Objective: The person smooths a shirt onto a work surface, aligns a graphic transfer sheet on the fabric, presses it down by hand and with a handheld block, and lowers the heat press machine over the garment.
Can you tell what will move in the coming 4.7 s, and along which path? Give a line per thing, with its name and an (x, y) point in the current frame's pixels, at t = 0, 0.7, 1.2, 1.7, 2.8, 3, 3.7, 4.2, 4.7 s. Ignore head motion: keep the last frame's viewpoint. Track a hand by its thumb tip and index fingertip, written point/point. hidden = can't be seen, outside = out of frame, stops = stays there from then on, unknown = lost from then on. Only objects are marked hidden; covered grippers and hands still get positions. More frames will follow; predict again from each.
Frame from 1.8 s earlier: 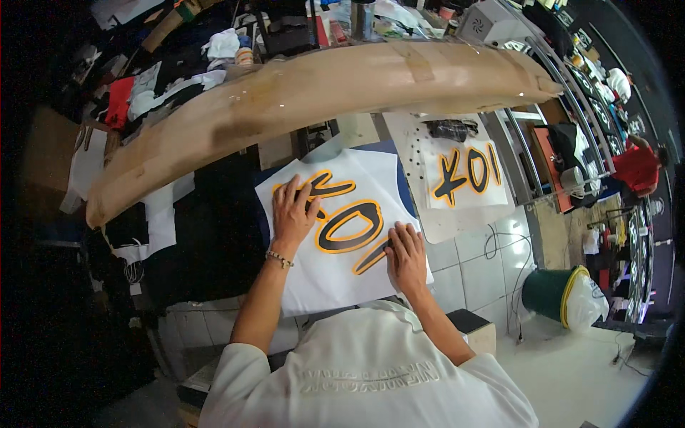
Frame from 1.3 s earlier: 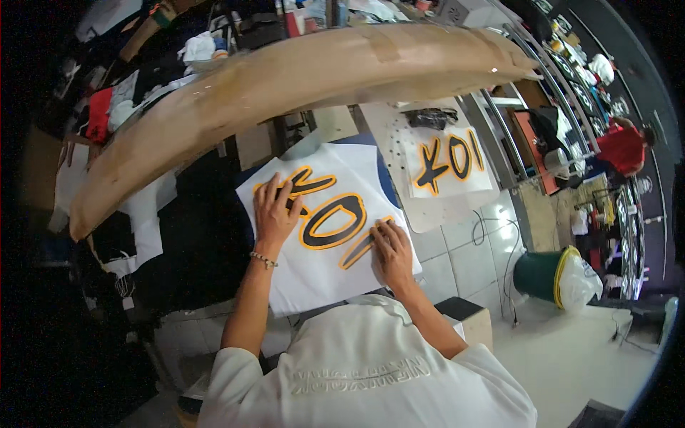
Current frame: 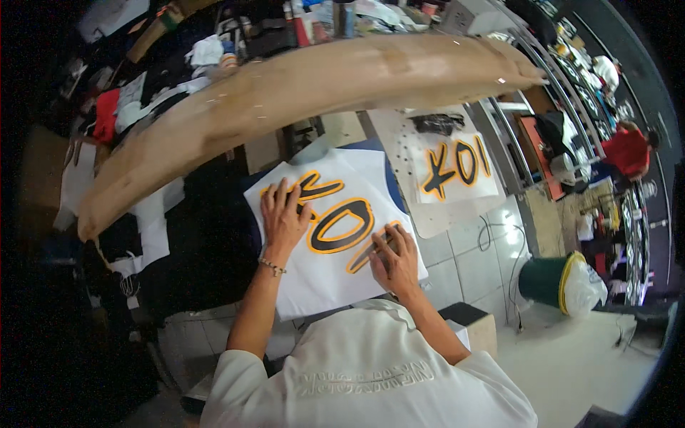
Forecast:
left hand: (307, 202)/(296, 184) (319, 212)/(304, 198) (321, 212)/(305, 197) (325, 214)/(302, 194) (326, 212)/(303, 193) (325, 213)/(303, 194) (324, 213)/(300, 193) stops

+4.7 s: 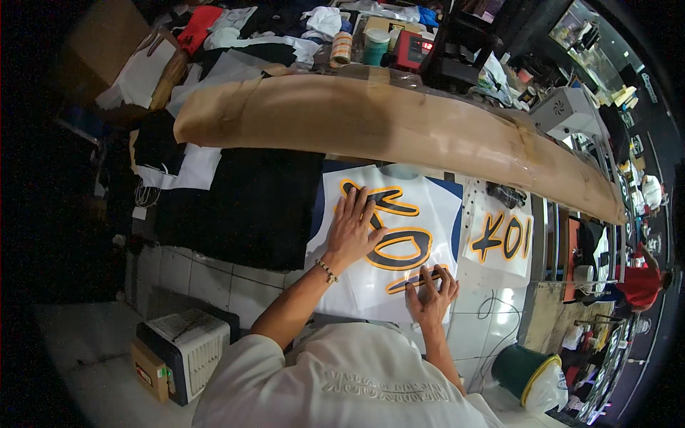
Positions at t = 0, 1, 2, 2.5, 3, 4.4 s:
heat press upper platen with brown cover: (405, 123) (405, 123) (405, 123) hidden hidden (389, 198)
left hand: (385, 228)/(371, 198) (386, 227)/(373, 201) (399, 232)/(396, 205) unknown
right hand: (409, 285)/(423, 268) (409, 285)/(425, 267) (421, 286)/(436, 272) (421, 317)/(422, 320) (465, 359)/(469, 359) (313, 313)/(333, 303)

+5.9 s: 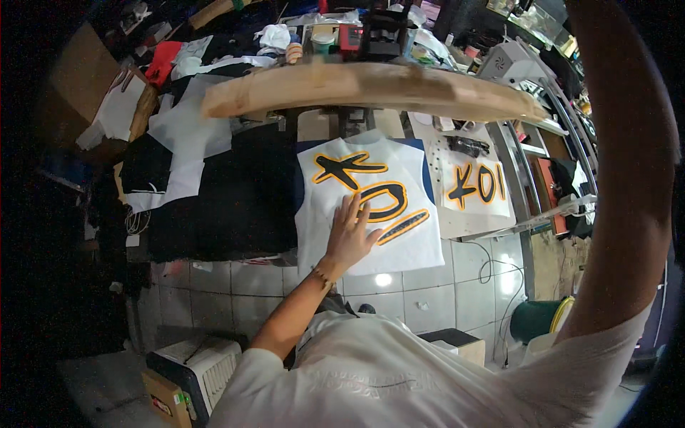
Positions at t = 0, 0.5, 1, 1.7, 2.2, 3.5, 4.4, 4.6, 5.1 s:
heat press upper platen with brown cover: hidden hidden (389, 85) (372, 72) stops
dark handheld rubbing block: (463, 147) (463, 147) (463, 147) (471, 149) (398, 202) (357, 196) (386, 225) (412, 218) (408, 226)
left hand: (379, 229)/(366, 201) (371, 203)/(350, 174) (341, 217)/(337, 206) (362, 266)/(358, 263) (400, 217)/(376, 175) (374, 209)/(362, 186) (392, 234)/(384, 209) (409, 228)/(405, 202) (406, 233)/(403, 210)

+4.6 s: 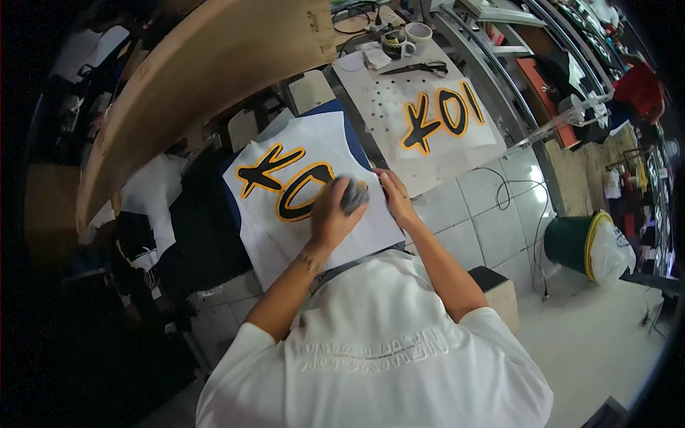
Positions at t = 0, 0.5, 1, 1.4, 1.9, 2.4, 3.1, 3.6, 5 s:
dark handheld rubbing block: (352, 196) (352, 208) (333, 206) (354, 178) (295, 142) (236, 162) (266, 197) (235, 161) (307, 169)
left hand: (359, 204)/(340, 179) (355, 212)/(340, 190) (329, 203)/(310, 183) (351, 180)/(332, 158) (303, 147)/(279, 130) (252, 158)/(224, 149) (269, 192)/(239, 183) (253, 159)/(224, 151) (305, 169)/(282, 150)
right hand: (383, 173)/(373, 169) (382, 173)/(376, 167) (373, 181)/(376, 171) (378, 181)/(383, 173) (377, 183)/(378, 174) (378, 182)/(379, 176) (382, 180)/(381, 174) (383, 183)/(382, 173) (375, 184)/(386, 174)

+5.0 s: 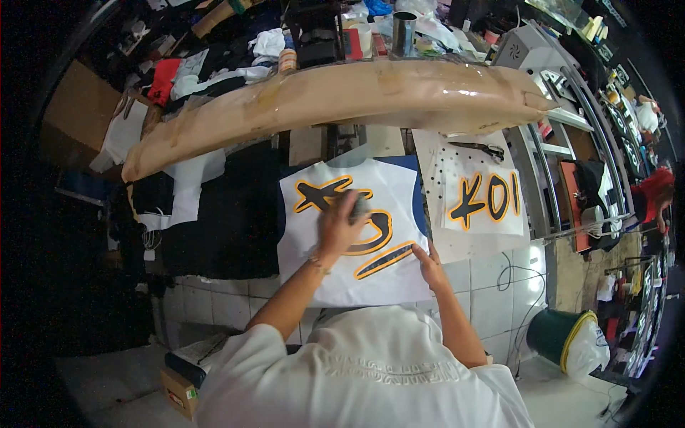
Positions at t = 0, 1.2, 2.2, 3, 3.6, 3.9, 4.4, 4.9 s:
dark handheld rubbing block: (356, 207) (368, 200) (412, 237) (314, 169) (296, 201) (352, 181) (332, 242) (349, 199)
left hand: (358, 207)/(344, 182) (381, 211)/(367, 187) (417, 249)/(407, 226) (339, 177)/(315, 156) (309, 200)/(283, 179) (357, 182)/(338, 157) (344, 243)/(324, 225) (367, 205)/(335, 179)
right hand: (414, 241)/(421, 233) (415, 239)/(413, 231) (425, 235)/(409, 230) (416, 243)/(418, 235) (421, 245)/(421, 240) (418, 247)/(419, 245) (412, 241)/(410, 236) (427, 266)/(418, 262)

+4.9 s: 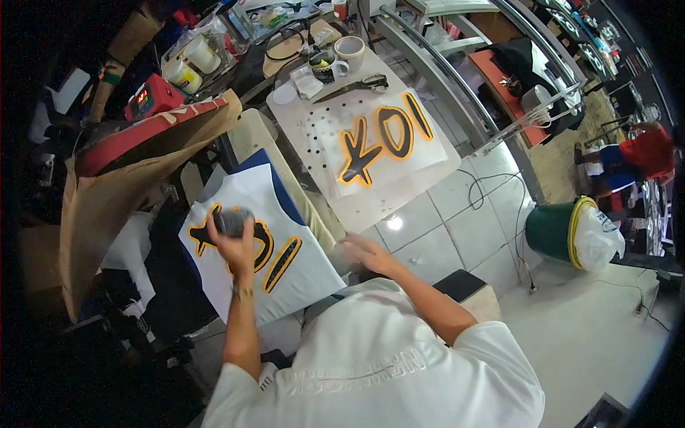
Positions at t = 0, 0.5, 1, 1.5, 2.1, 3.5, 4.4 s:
clear KOI graphic transfer sheet: (246, 244) (246, 244) (246, 244) (246, 244) (246, 244) (245, 251) (260, 213)
dark handheld rubbing block: (232, 221) (348, 111) stops
left hand: (255, 216)/(215, 208) (357, 101)/(330, 103) (251, 236)/(227, 223) (232, 228)/(204, 220) (205, 191)/(230, 189) (259, 290)/(254, 290) (225, 184)/(224, 185)
right hand: (346, 243)/(341, 240) (406, 257)/(401, 252) (296, 248)/(288, 230) (262, 247)/(255, 214) (271, 242)/(265, 222) (302, 292)/(302, 288) (301, 293)/(296, 287)

